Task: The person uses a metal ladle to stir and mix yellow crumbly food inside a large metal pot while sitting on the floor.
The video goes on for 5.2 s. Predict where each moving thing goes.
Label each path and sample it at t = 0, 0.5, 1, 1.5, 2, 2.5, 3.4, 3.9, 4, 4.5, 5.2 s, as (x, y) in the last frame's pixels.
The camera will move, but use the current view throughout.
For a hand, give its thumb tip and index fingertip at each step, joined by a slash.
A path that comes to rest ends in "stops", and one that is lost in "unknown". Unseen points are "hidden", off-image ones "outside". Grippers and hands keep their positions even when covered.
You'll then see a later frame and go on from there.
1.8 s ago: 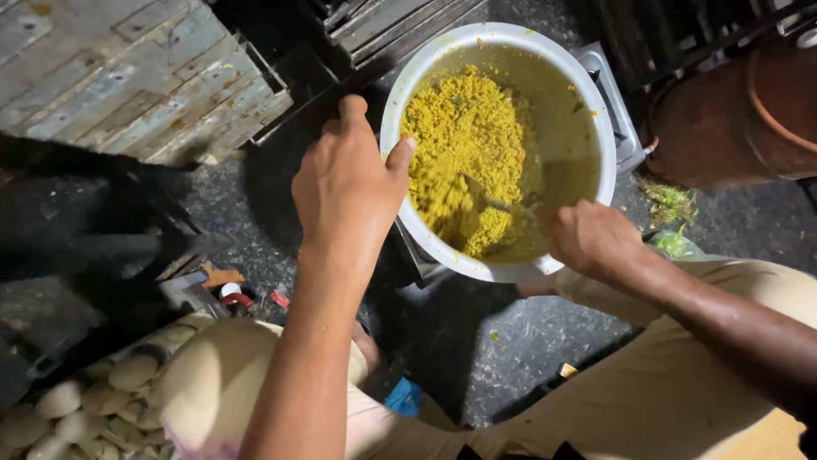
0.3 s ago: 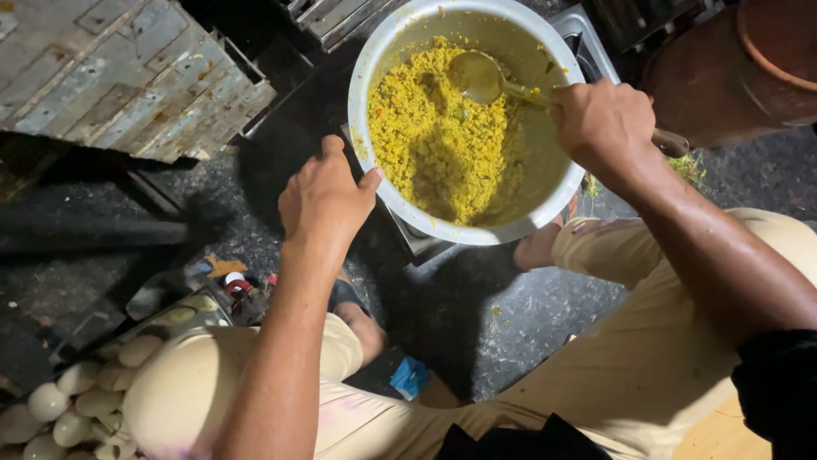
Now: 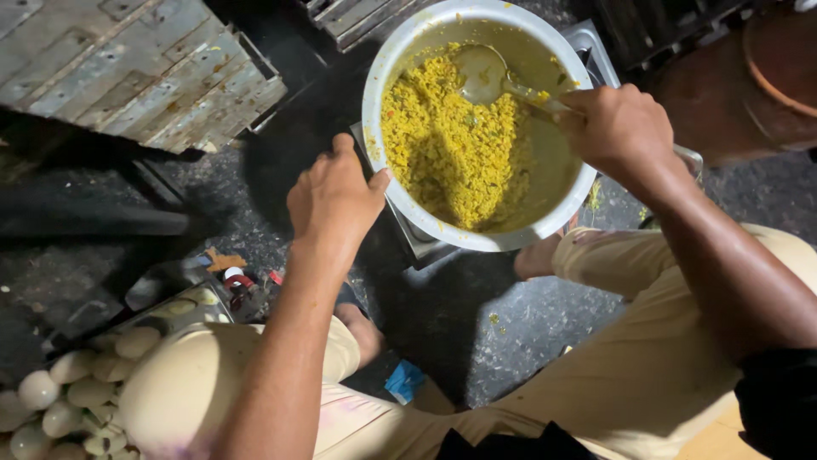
metal ladle: (526, 96) (517, 119) (499, 129) (489, 147) (490, 163) (494, 165) (529, 145) (539, 140) (537, 141) (541, 139) (534, 144)
left hand: (388, 176)/(345, 154) (391, 172)/(348, 148) (388, 170)/(353, 152) (418, 137)/(364, 65) (412, 124)/(398, 86) (414, 115)/(405, 90) (422, 110)/(427, 93) (427, 135)/(414, 135) (429, 135)/(412, 137) (424, 168)/(414, 160) (404, 176)/(387, 143)
right hand: (566, 115)/(561, 97) (567, 175)/(552, 147) (538, 186)/(533, 168) (538, 199)/(535, 197) (540, 212)/(536, 205) (548, 216)/(544, 199) (575, 200)/(567, 193) (582, 192)/(576, 184) (580, 191)/(575, 183) (581, 190)/(577, 184) (573, 191)/(574, 180)

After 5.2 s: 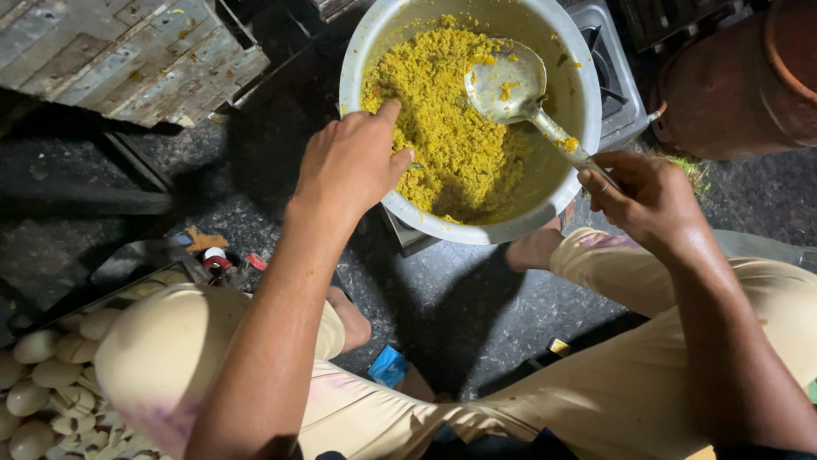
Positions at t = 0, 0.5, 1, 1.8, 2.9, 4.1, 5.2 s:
metal ladle: (548, 126) (609, 64) (500, 179) (444, 21) (521, 55) (514, 167) (535, 163)
left hand: (406, 153)/(390, 117) (393, 151)/(367, 91) (368, 163)/(324, 109) (370, 169)/(343, 113) (371, 165)/(338, 108) (375, 163)/(331, 103) (344, 152)/(343, 161)
right hand: (586, 179)/(587, 168) (653, 162)/(648, 126) (542, 244)/(536, 213) outside (612, 101)/(610, 58) (581, 214)/(569, 194) (606, 171)/(597, 160)

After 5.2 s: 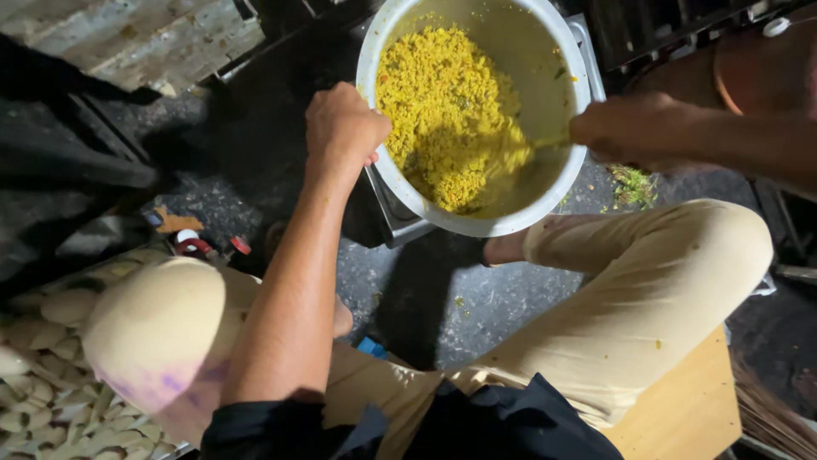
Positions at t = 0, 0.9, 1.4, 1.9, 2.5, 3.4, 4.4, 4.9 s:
metal ladle: (539, 144) (467, 177) (556, 121) (486, 113) (513, 59) (523, 56) (473, 167) (513, 107)
left hand: (374, 116)/(369, 126) (385, 112)/(383, 125) (389, 116)/(366, 122) (382, 114)/(356, 98) (375, 103)/(358, 100) (385, 103)/(373, 103) (389, 114)/(381, 117) (381, 105)/(356, 77)
right hand: (603, 152)/(593, 143) (483, 176)/(472, 185) (582, 151)/(575, 146) (520, 143)/(531, 158) (568, 92)/(566, 63) (569, 80)/(568, 47) (484, 169)/(474, 177) (535, 138)/(535, 113)

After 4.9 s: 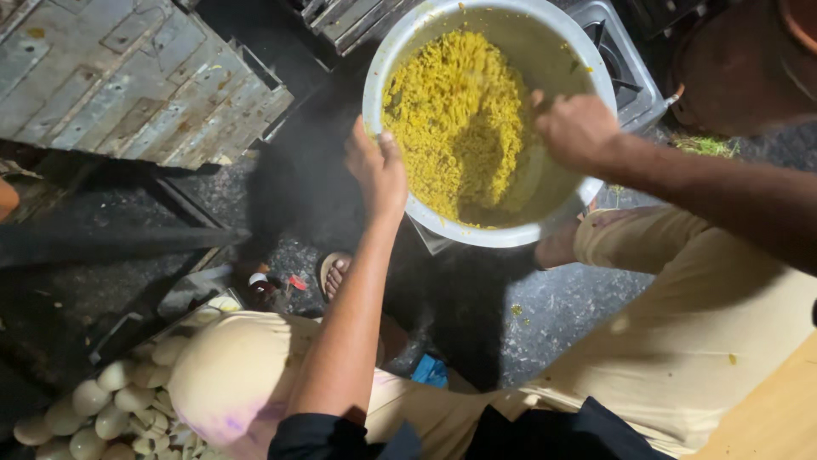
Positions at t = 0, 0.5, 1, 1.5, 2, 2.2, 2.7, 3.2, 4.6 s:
metal ladle: (523, 105) (505, 200) (512, 78) (496, 174) (436, 126) (473, 129) (533, 96) (504, 205) (524, 128)
left hand: (388, 138)/(361, 118) (368, 133)/(361, 125) (375, 135)/(362, 124) (365, 133)/(353, 130) (366, 129)/(350, 127) (367, 131)/(352, 126) (378, 131)/(366, 128) (374, 128)/(366, 127) (418, 141)/(367, 145)
right hand: (553, 131)/(550, 105) (529, 201)/(530, 203) (544, 119)/(544, 93) (540, 180)/(543, 184) (500, 144)/(483, 116) (537, 141)/(550, 134) (567, 97)/(577, 89) (516, 208)/(529, 220) (581, 155)/(573, 139)

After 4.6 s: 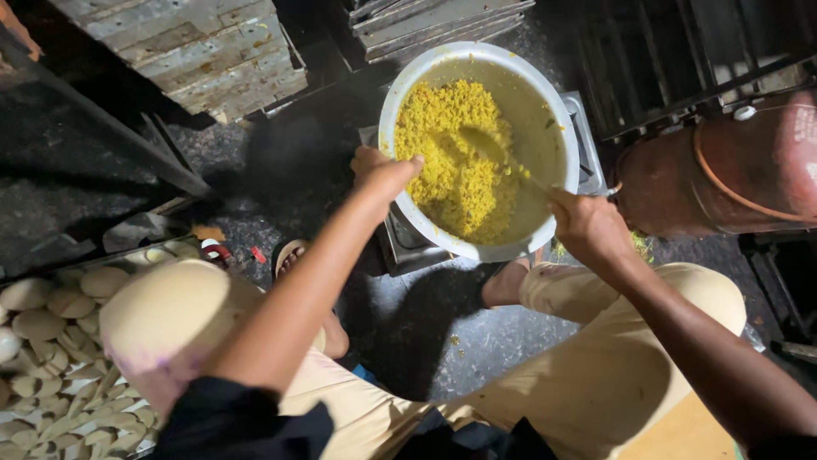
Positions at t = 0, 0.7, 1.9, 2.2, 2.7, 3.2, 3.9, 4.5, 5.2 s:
metal ladle: (514, 167) (478, 187) (499, 229) (478, 193) (520, 159) (495, 220) (528, 135) (553, 167) (537, 199)
left hand: (423, 155)/(373, 148) (377, 151)/(378, 147) (395, 161)/(406, 155) (398, 163)/(409, 160) (409, 163)/(412, 154) (413, 164)/(409, 144) (404, 166)/(400, 145) (405, 166)/(406, 155) (403, 167)/(412, 159)
right hand: (555, 199)/(550, 186) (538, 205)/(508, 196) (513, 231)/(520, 244) (500, 201)/(490, 207) (555, 174)/(536, 148) (511, 230)/(506, 223) (554, 163)/(552, 155) (579, 193)/(584, 187) (576, 208)/(571, 202)

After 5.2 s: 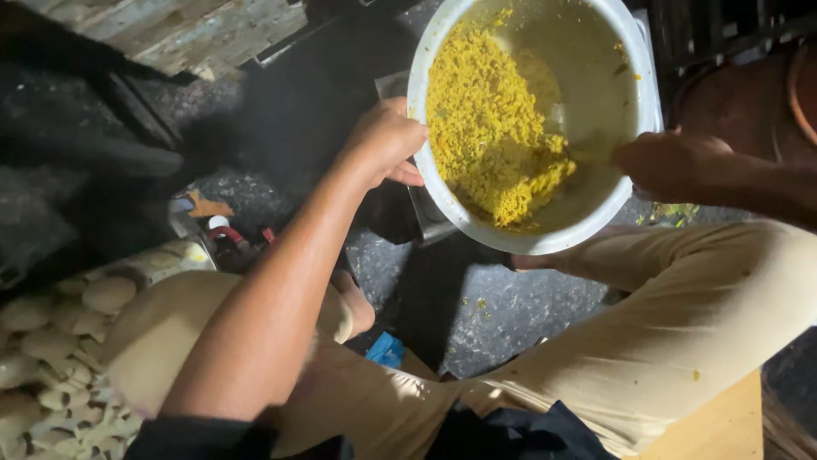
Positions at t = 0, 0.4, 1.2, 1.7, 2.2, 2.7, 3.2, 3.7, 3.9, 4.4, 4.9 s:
metal ladle: (581, 158) (526, 201) (532, 157) (562, 42) (506, 179) (565, 51) (558, 130) (579, 163) (535, 202) (469, 127) (569, 177)
left hand: (419, 133)/(430, 118) (422, 121)/(431, 110) (423, 121)/(426, 118) (426, 122)/(407, 101) (429, 127)/(422, 99) (429, 123)/(416, 97) (441, 126)/(431, 90) (415, 113)/(418, 110) (403, 113)/(411, 108) (395, 107)/(395, 114) (354, 135)/(372, 109)
right hand: (629, 173)/(622, 164) (528, 204)/(537, 224) (555, 190)/(536, 191) (598, 100)/(583, 46) (533, 201)/(538, 197) (598, 95)/(591, 49) (592, 145)/(589, 153) (613, 169)/(608, 170) (553, 203)/(547, 202) (496, 134)/(481, 137) (584, 202)/(585, 204)

